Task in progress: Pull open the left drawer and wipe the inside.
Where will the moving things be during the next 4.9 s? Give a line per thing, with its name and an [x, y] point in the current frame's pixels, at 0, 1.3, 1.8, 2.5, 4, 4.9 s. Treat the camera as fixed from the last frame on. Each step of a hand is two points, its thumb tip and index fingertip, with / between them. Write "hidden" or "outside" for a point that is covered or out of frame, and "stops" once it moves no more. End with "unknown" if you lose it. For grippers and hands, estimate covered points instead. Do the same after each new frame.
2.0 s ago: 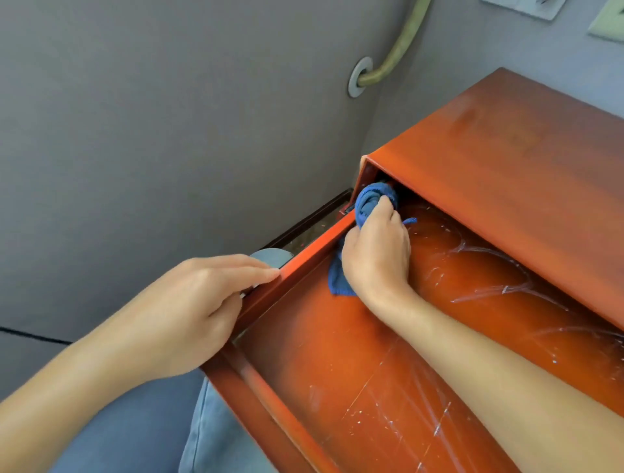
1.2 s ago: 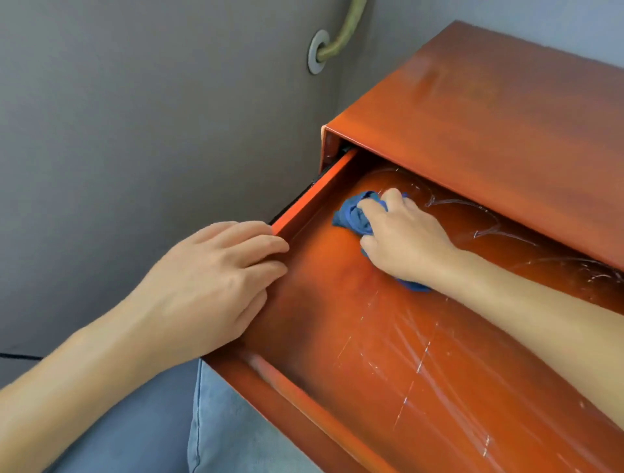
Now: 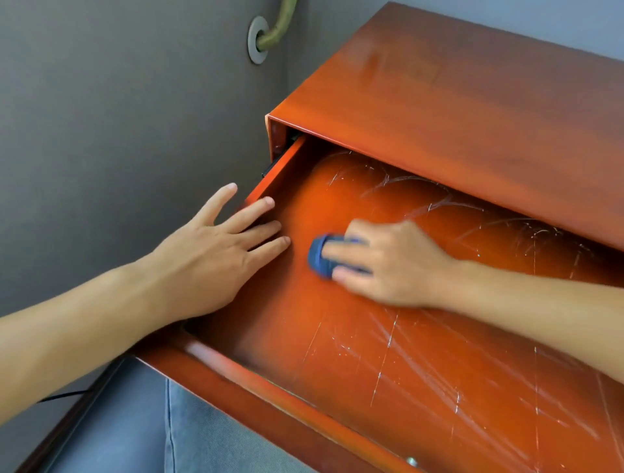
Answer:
blue cleaning cloth: [331, 256] [325, 350] [370, 340] [413, 287] [535, 334] [619, 425]
left hand: [244, 255]/[271, 240] [295, 259]/[299, 242] [355, 254]/[368, 215] [360, 247]/[357, 227] [451, 313]/[460, 293] [468, 343]/[497, 291]
right hand: [334, 265]/[327, 252] [337, 370]/[316, 346] [379, 356]/[363, 335] [412, 295]/[392, 271] [531, 339]/[507, 305] [603, 417]/[557, 374]

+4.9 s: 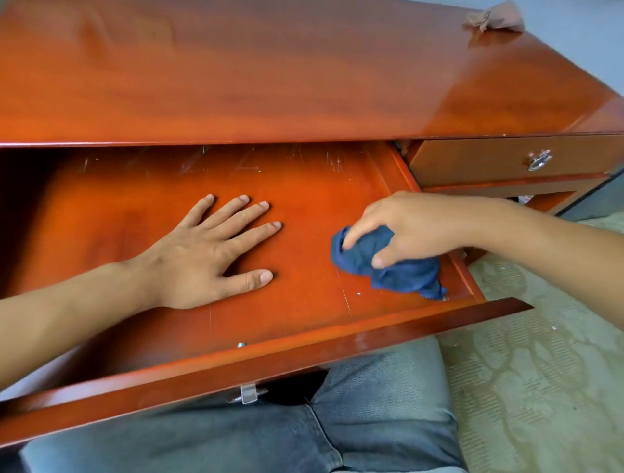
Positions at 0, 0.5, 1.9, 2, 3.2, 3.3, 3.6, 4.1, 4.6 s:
blue cleaning cloth: [382, 261] [383, 291] [411, 299] [410, 301] [182, 221] [143, 270] [90, 175] [25, 200] [17, 276]
wide red wooden drawer: [234, 268] [234, 268] [234, 268] [234, 268] [234, 268] [234, 268] [240, 299] [231, 304] [232, 308]
left hand: [267, 272]/[278, 216] [268, 270]/[281, 218] [262, 271]/[278, 225] [263, 273]/[279, 226] [99, 298]/[93, 233] [94, 310]/[87, 244] [102, 332]/[89, 264] [102, 362]/[85, 295] [95, 387]/[84, 326]
right hand: [373, 263]/[342, 252] [387, 316]/[367, 295] [427, 326]/[411, 303] [429, 315]/[407, 297] [173, 243]/[175, 219] [149, 293]/[140, 269] [82, 192]/[95, 181] [31, 228]/[31, 212] [38, 295]/[11, 281]

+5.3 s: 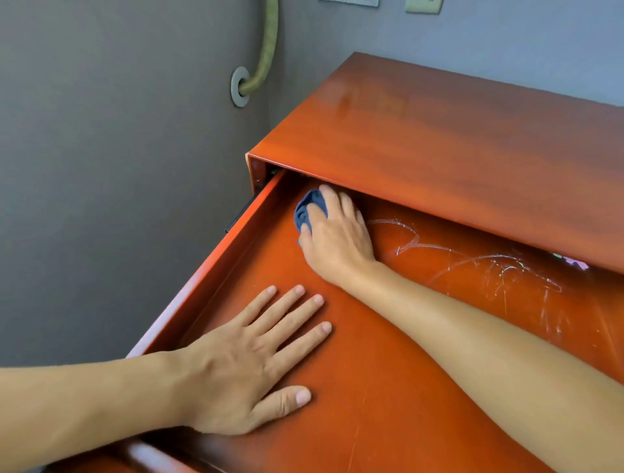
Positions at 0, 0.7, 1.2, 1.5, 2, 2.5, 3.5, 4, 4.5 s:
blue cleaning cloth: [309, 209] [333, 230] [344, 205] [343, 217] [355, 229] [423, 232] [391, 224] [407, 280] [448, 274]
wide red wooden drawer: [390, 366] [381, 366] [379, 362] [375, 367] [376, 367] [379, 369] [381, 368] [379, 368] [383, 364]
left hand: [310, 387]/[328, 312] [307, 339]/[310, 326] [317, 280]/[308, 269] [314, 286]/[308, 270] [316, 288]/[311, 267] [320, 288]/[324, 262] [316, 287]/[329, 268] [380, 312]/[377, 274] [394, 318]/[403, 276]
right hand: [307, 226]/[314, 211] [334, 252]/[333, 227] [347, 218]/[350, 196] [352, 234]/[352, 211] [357, 256]/[358, 230] [427, 244]/[429, 221] [387, 249]/[393, 220] [430, 301]/[418, 265] [458, 308]/[454, 275]

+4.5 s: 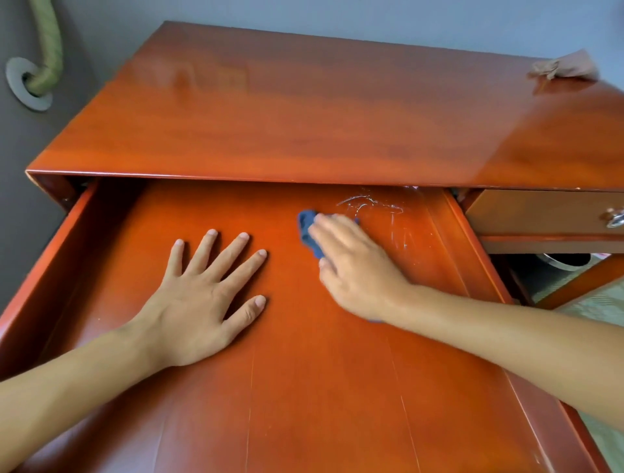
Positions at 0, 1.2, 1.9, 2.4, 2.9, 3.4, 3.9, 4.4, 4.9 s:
blue cleaning cloth: [310, 232] [392, 292] [430, 296] [397, 232] [325, 226] [325, 220] [270, 218] [216, 217] [250, 346]
wide red wooden drawer: [258, 346] [264, 326] [260, 329] [260, 340] [260, 344] [265, 353] [274, 344] [259, 358] [256, 362]
left hand: [262, 296]/[267, 250] [336, 276]/[338, 232] [337, 280]/[338, 235] [337, 286]/[335, 238] [311, 284]/[284, 258] [278, 298]/[275, 267] [108, 309]/[96, 299] [69, 301]/[67, 300] [44, 270]/[74, 249]
right hand: [326, 260]/[317, 231] [396, 311]/[399, 277] [431, 284]/[456, 274] [393, 209]/[401, 198] [319, 225]/[308, 202] [322, 194]/[328, 185] [267, 208]/[270, 192] [213, 208]/[214, 191] [251, 347]/[209, 350]

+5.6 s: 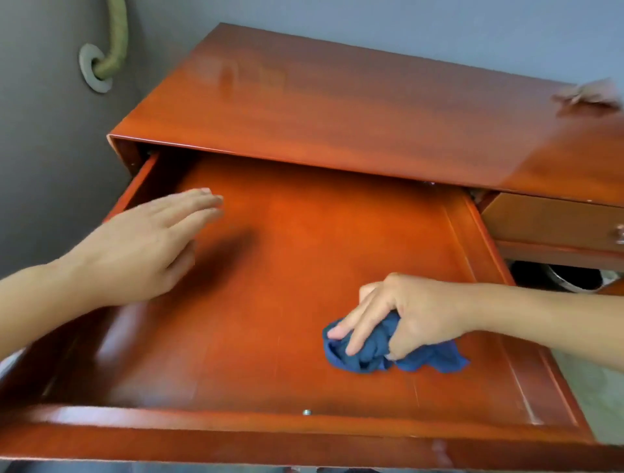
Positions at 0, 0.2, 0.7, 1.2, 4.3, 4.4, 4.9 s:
blue cleaning cloth: [382, 347] [445, 264] [464, 296] [511, 343] [193, 430] [114, 421] [66, 364]
wide red wooden drawer: [307, 302] [307, 302] [307, 302] [307, 302] [307, 302] [307, 302] [290, 312]
left hand: [196, 246]/[214, 214] [327, 276]/[342, 249] [359, 270]/[367, 234] [357, 257]/[366, 223] [51, 359]/[90, 317] [3, 350]/[60, 304] outside/[42, 308]
right hand: [392, 347]/[348, 349] [445, 249]/[431, 229] [482, 291]/[465, 281] [518, 337]/[531, 335] [180, 448]/[140, 423] [106, 439]/[81, 400] [34, 401]/[38, 344]

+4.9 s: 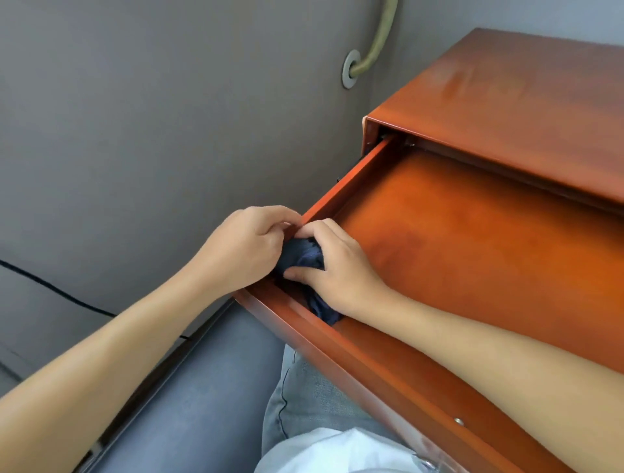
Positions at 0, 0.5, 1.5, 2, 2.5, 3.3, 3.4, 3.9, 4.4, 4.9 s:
blue cleaning cloth: [302, 261] [389, 162] [384, 165] [331, 258] [551, 233] [581, 231] [541, 273] outside outside [465, 245]
wide red wooden drawer: [468, 312] [487, 304] [471, 304] [509, 291] [536, 268] [540, 240] stops
left hand: [272, 226]/[305, 220] [318, 256]/[322, 211] [303, 238]/[324, 224] [323, 190]/[337, 161] [421, 219]/[433, 190] [465, 247]/[469, 189] [463, 265]/[471, 190] [463, 271]/[471, 188] [455, 271]/[453, 185] [421, 249]/[409, 158]
right hand: [282, 274]/[294, 242] [393, 159]/[406, 156] [385, 177]/[394, 157] [318, 254]/[306, 239] [565, 251]/[557, 243] [587, 256]/[573, 227] [559, 290]/[532, 262] outside outside [473, 253]/[469, 263]

